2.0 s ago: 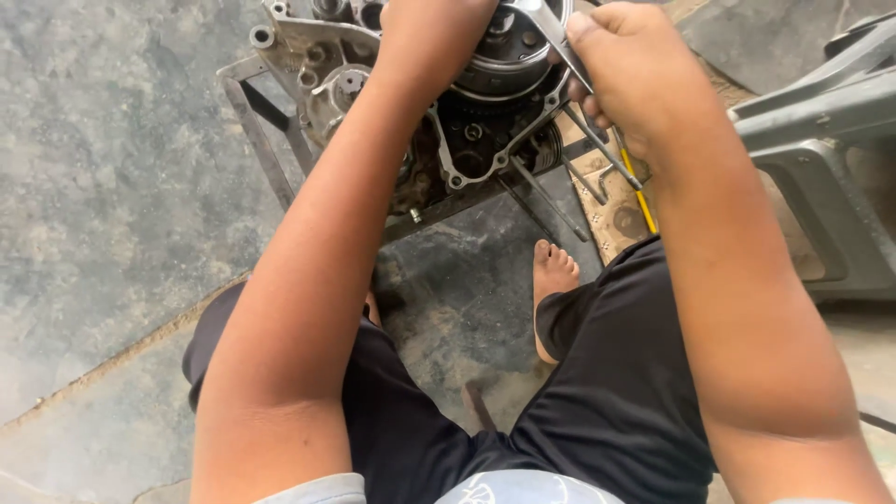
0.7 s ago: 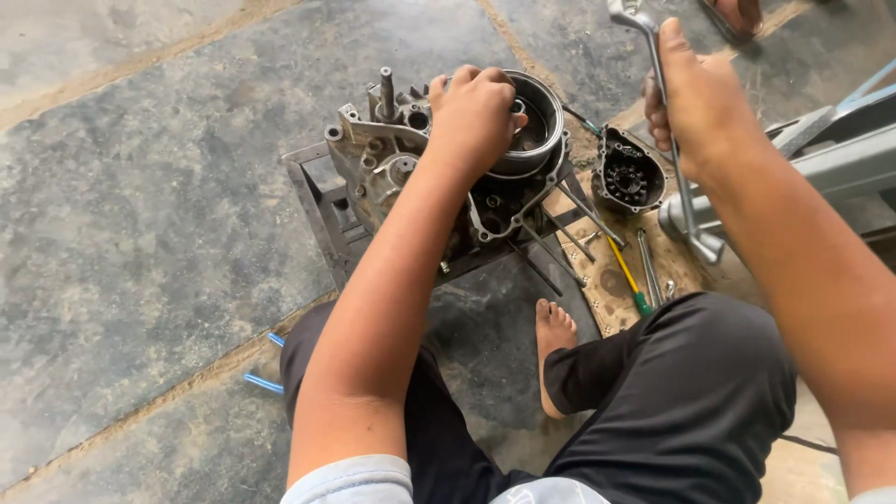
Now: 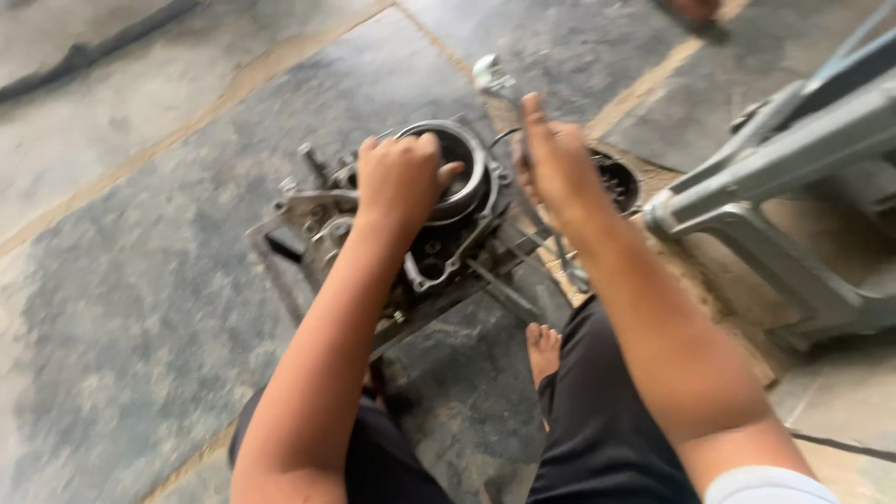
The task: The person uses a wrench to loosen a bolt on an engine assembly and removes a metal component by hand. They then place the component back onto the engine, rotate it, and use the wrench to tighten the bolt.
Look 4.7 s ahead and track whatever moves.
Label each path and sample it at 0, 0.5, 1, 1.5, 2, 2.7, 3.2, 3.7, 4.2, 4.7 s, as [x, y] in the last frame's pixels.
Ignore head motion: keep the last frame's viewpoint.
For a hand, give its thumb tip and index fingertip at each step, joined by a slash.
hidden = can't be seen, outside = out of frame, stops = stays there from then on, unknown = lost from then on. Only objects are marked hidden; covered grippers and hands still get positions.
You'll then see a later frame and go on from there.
long silver ring wrench: [533, 175] [549, 177] [549, 181] [565, 185] [564, 179] [559, 180] [586, 178] [583, 180] [560, 187] [538, 197]
left hand: [462, 169]/[427, 163] [428, 161]/[431, 156] [421, 165]/[423, 155] [437, 165]/[431, 161] [436, 171]/[431, 162] [450, 171]/[424, 156] [441, 170]/[431, 145] [444, 160]/[436, 130] [458, 153]/[431, 144] [445, 151]/[425, 143]
right hand: [536, 96]/[521, 156] [547, 103]/[533, 160] [549, 105]/[533, 159] [563, 106]/[550, 158] [562, 104]/[552, 161] [544, 130]/[540, 159] [560, 146]/[565, 155] [552, 152]/[560, 162] [538, 128]/[533, 167] [519, 128]/[516, 179]

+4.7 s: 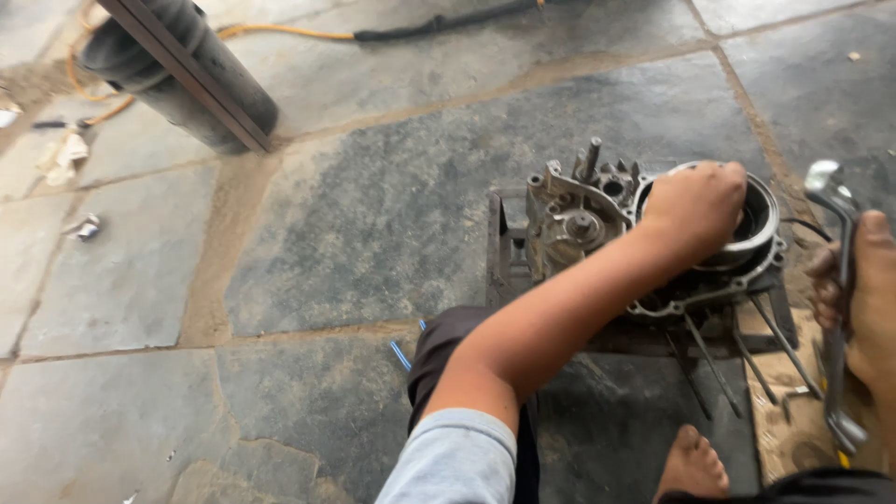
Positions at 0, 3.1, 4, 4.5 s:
long silver ring wrench: [841, 308] [884, 191] outside outside
left hand: [741, 209]/[718, 193] [717, 157]/[691, 156] [727, 161]/[695, 152] [727, 164]/[702, 152]
right hand: [869, 223]/[817, 275] [767, 184]/[799, 201] [807, 180]/[875, 198] [813, 180]/[871, 197]

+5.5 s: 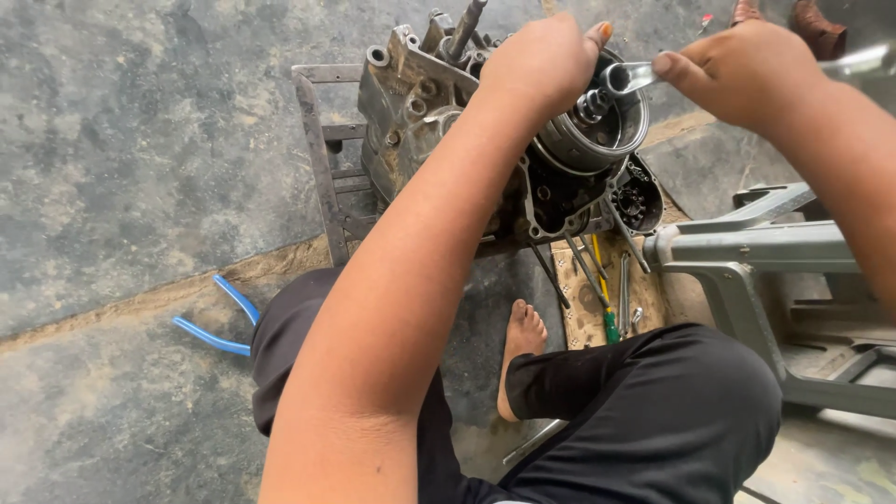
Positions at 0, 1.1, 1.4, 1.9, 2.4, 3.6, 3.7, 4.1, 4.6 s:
long silver ring wrench: [749, 69] [724, 153] [714, 96] [670, 189] [593, 155] [585, 201] [564, 194] [574, 169] [696, 111]
round metal flywheel rotor: [592, 109] [590, 107] [592, 112] [584, 91] [579, 100] [606, 87] stops
left hand: [604, 28]/[566, 53] [592, 59]/[558, 36] [585, 76]/[569, 36] [562, 132]/[567, 99] [561, 136]/[579, 105] [520, 99]/[535, 86] [534, 110]/[538, 101] [584, 138]/[614, 102] [657, 97]/[627, 85]
right hand: [664, 70]/[674, 77] [689, 60]/[687, 132] [637, 76]/[654, 100] [622, 88]/[626, 156] [587, 113]/[578, 154] [563, 273]/[522, 272] [540, 261]/[502, 259] [539, 261]/[510, 231] [690, 143]/[666, 110]

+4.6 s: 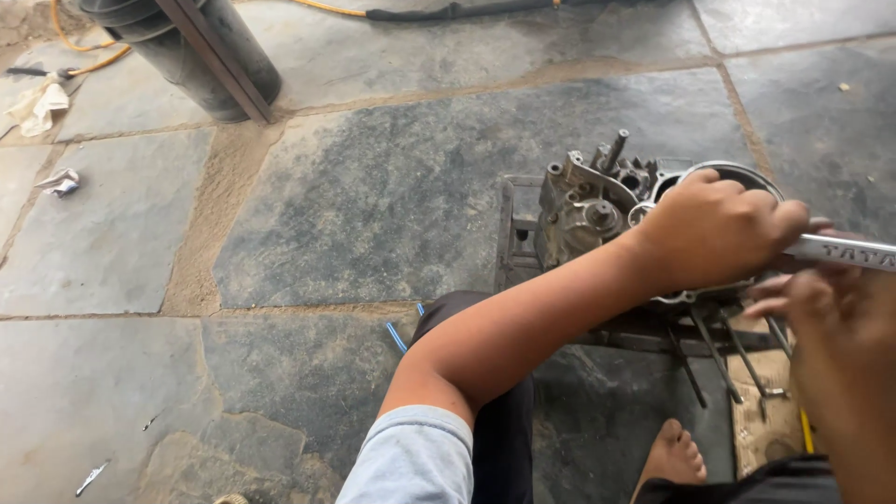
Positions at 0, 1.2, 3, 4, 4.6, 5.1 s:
long silver ring wrench: [833, 249] [869, 234] outside [783, 226] [824, 235] outside
round metal flywheel rotor: [728, 210] [729, 235] [702, 218] [705, 242] [707, 246] [715, 248]
left hand: [796, 235]/[763, 222] [740, 212]/[709, 186] [698, 214]/[675, 180] [705, 223]/[674, 197] [723, 249]/[684, 199] [716, 210]/[684, 196]
right hand: [805, 272]/[794, 244] outside/[895, 226] outside [758, 197]/[765, 231] [806, 203]/[799, 243] outside

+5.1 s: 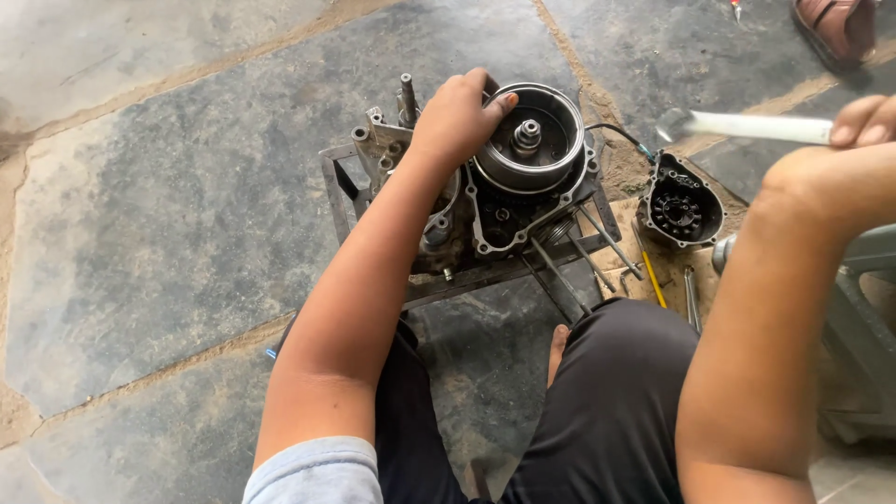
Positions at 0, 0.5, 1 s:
long silver ring wrench: [798, 130] [648, 111] [667, 137]
left hand: [514, 99]/[484, 95] [543, 98]/[496, 75] [524, 97]/[500, 68]
right hand: outside/[877, 139] [757, 88]/[701, 99] [720, 102]/[686, 122]

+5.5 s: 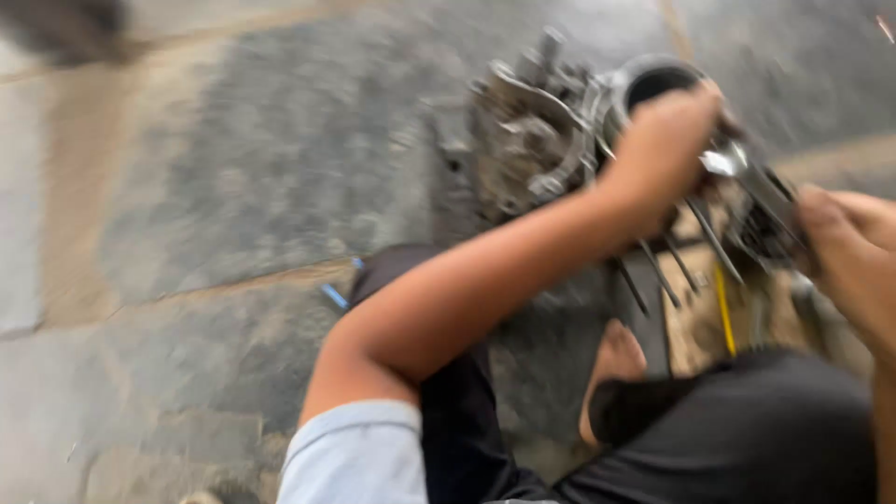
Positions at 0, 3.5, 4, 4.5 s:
long silver ring wrench: [784, 210] [705, 235] [838, 175] [870, 143]
round metal flywheel rotor: [661, 105] [615, 149] stops
right hand: [823, 216]/[806, 260] [681, 202]/[681, 237] [778, 140]/[831, 183] [828, 128]/[866, 154]

